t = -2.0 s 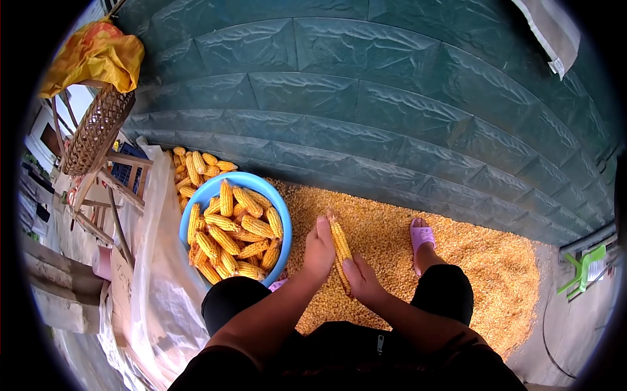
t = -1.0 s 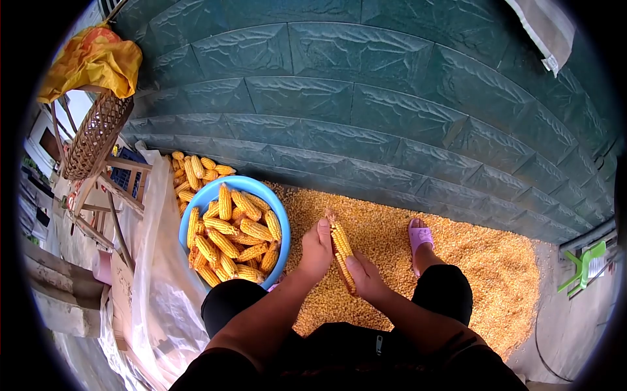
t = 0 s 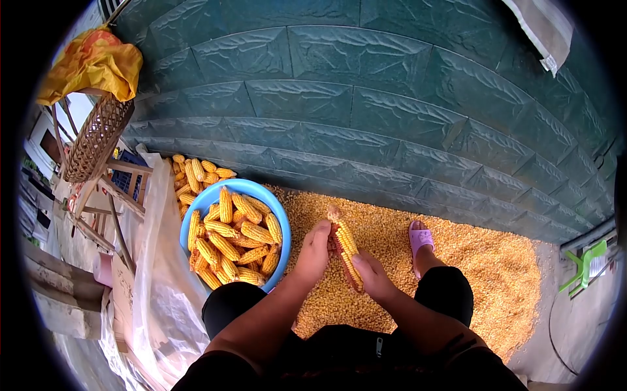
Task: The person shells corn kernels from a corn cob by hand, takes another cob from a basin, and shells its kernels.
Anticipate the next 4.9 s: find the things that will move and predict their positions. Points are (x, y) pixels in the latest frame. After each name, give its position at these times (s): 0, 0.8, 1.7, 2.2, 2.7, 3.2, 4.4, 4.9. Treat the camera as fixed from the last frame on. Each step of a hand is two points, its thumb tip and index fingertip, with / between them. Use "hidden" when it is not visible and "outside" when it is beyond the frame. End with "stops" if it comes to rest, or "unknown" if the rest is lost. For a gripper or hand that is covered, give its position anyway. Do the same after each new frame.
slender corn cob with red core: (347, 250) (352, 246) (353, 243) (369, 234) (370, 246) (375, 236) (378, 241) (361, 236)
left hand: (323, 220)/(336, 228) (339, 240)/(356, 245) (343, 238)/(348, 243) (358, 251)/(362, 274) (349, 253)/(359, 270) (365, 258)/(363, 269) (367, 258)/(368, 279) (351, 245)/(351, 256)
right hand: (356, 257)/(347, 264) (359, 252)/(350, 258) (359, 247)/(349, 253) (368, 238)/(362, 243) (375, 237)/(365, 245) (374, 235)/(369, 243) (384, 231)/(370, 240) (363, 241)/(358, 248)

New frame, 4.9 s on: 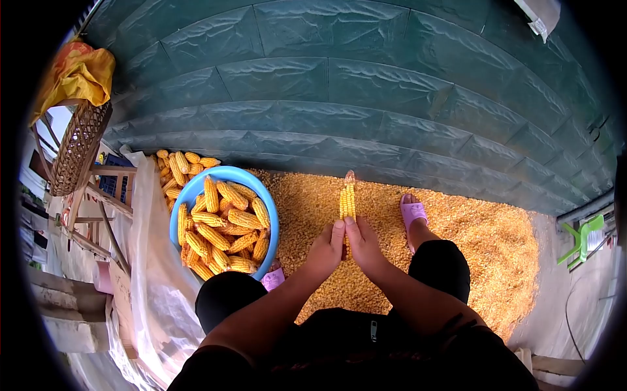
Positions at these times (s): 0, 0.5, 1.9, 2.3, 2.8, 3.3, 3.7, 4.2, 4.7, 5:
slender corn cob with red core: (348, 214) (345, 220) (346, 222) (335, 229) (336, 231) (331, 233) (330, 236) (333, 234) stops
left hand: (337, 224)/(339, 235) (337, 220)/(339, 231) (335, 221)/(337, 231) (321, 208)/(334, 228) (319, 211)/(330, 228) (315, 202)/(327, 217) (312, 205)/(322, 222) (319, 209)/(329, 219) (315, 207)/(327, 217) (320, 211)/(327, 216)
right hand: (349, 219)/(346, 226) (345, 225)/(345, 233) (353, 220)/(345, 230) (333, 239)/(337, 231) (339, 232)/(332, 237) (332, 239)/(327, 247) (339, 238)/(327, 252) (334, 242)/(332, 251) (340, 236)/(333, 246) (341, 236)/(333, 245)

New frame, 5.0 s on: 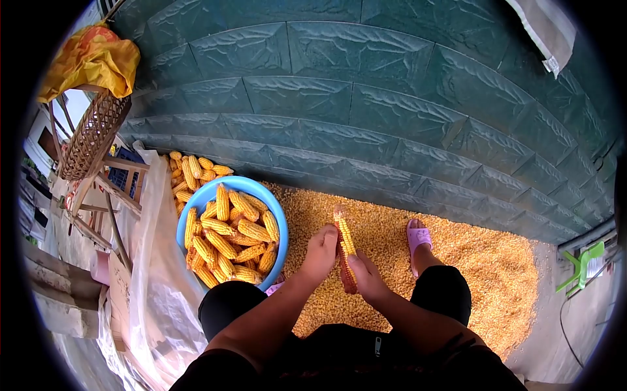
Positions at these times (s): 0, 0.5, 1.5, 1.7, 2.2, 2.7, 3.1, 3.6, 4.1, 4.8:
slender corn cob with red core: (346, 249) (346, 247) (358, 240) (354, 240) (365, 232) (367, 235) (371, 239) (369, 240) (335, 249) (333, 249)
left hand: (334, 230)/(340, 236) (337, 234)/(350, 250) (344, 237)/(353, 245) (345, 241)/(354, 247) (352, 245)/(356, 254) (353, 250)/(357, 266) (365, 254)/(370, 271) (368, 261)/(370, 271) (316, 225)/(340, 235) (313, 226)/(334, 236)
right hand: (353, 255)/(344, 264) (352, 251)/(346, 254) (365, 239)/(352, 250) (359, 244)/(351, 254) (373, 234)/(361, 243) (371, 238)/(361, 246) (379, 233)/(365, 241) (381, 230)/(366, 236) (342, 251)/(333, 247) (349, 251)/(337, 259)

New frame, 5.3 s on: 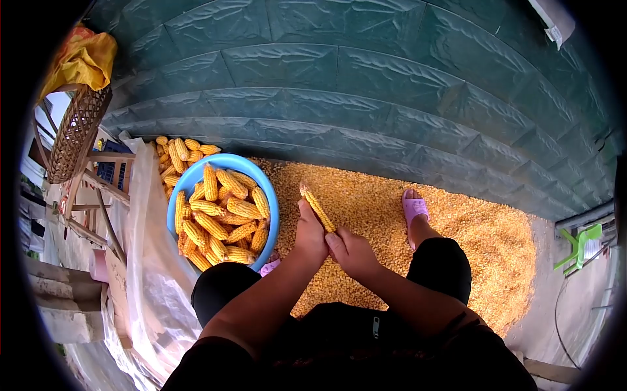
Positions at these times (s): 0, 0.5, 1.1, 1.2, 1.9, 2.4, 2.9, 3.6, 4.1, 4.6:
slender corn cob with red core: (322, 218) (325, 222) (335, 231) (339, 226) (351, 224) (349, 226) (356, 232) stops
left hand: (302, 200)/(326, 207) (305, 199)/(327, 210) (322, 205)/(344, 214) (323, 205)/(346, 215) (338, 219)/(357, 233) (335, 218)/(359, 236) (346, 225)/(361, 240) (357, 236)/(363, 244) (353, 231)/(360, 237) (350, 228)/(361, 241)
right hand: (331, 236)/(339, 243) (340, 229)/(334, 239) (337, 226)/(334, 224) (343, 222)/(339, 220) (353, 213)/(348, 223) (358, 211)/(349, 226) (368, 207)/(354, 220) (374, 202)/(362, 215) (372, 203)/(361, 210) (371, 201)/(360, 210)

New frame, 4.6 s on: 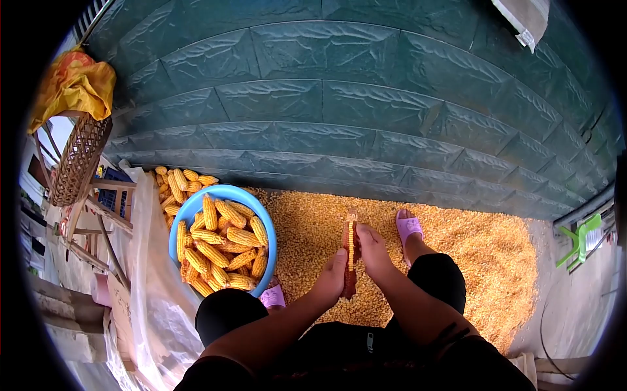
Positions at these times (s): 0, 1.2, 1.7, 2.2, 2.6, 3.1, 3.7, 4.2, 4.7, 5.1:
slender corn cob with red core: (351, 254) (346, 254) (341, 252) (333, 251) (329, 248) (356, 321) hidden hidden hidden hidden
plump yellow corn cob: (230, 214) (230, 214) (230, 214) (230, 214) (230, 214) (230, 214) (230, 214) (230, 214) (231, 214) (258, 206)
left hand: (342, 251)/(353, 262) (335, 247)/(349, 266) (328, 242)/(347, 263) (321, 240)/(344, 260) (329, 245)/(336, 254) (310, 291)/(346, 281) (145, 225)/(152, 222) (216, 230)/(215, 229) (237, 220)/(239, 210) (263, 200)/(251, 197)
right hand: (361, 224)/(351, 234) (356, 229)/(349, 237) (347, 237)/(348, 245) (337, 248)/(343, 251) (338, 244)/(344, 249) (344, 251)/(343, 245) (347, 257)/(347, 257) (339, 268)/(341, 266) (334, 276)/(336, 276) (327, 271)/(330, 256)

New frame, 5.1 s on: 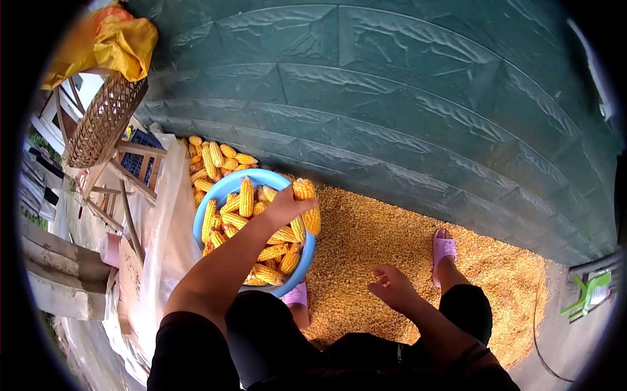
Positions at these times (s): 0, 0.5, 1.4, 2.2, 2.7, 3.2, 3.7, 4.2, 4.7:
plump yellow corn cob: (308, 206) (384, 268) (379, 278) (379, 270) (372, 271) (370, 272) (378, 270) (372, 273) (375, 275)
left hand: (316, 201)/(301, 194) (380, 244)/(382, 242) (371, 245)/(384, 240) (376, 241)/(382, 240) (361, 238)/(372, 247) (361, 242)/(366, 246) (373, 243)/(386, 244) (369, 237)/(380, 245) (378, 242)/(386, 245)
right hand: (371, 289)/(375, 273) (377, 295)/(375, 274) (378, 292)/(372, 294) (368, 289)/(383, 275) (366, 293)/(380, 280) (367, 294)/(383, 277) (370, 292)/(381, 279) (365, 295)/(375, 281) (368, 299)/(370, 282)

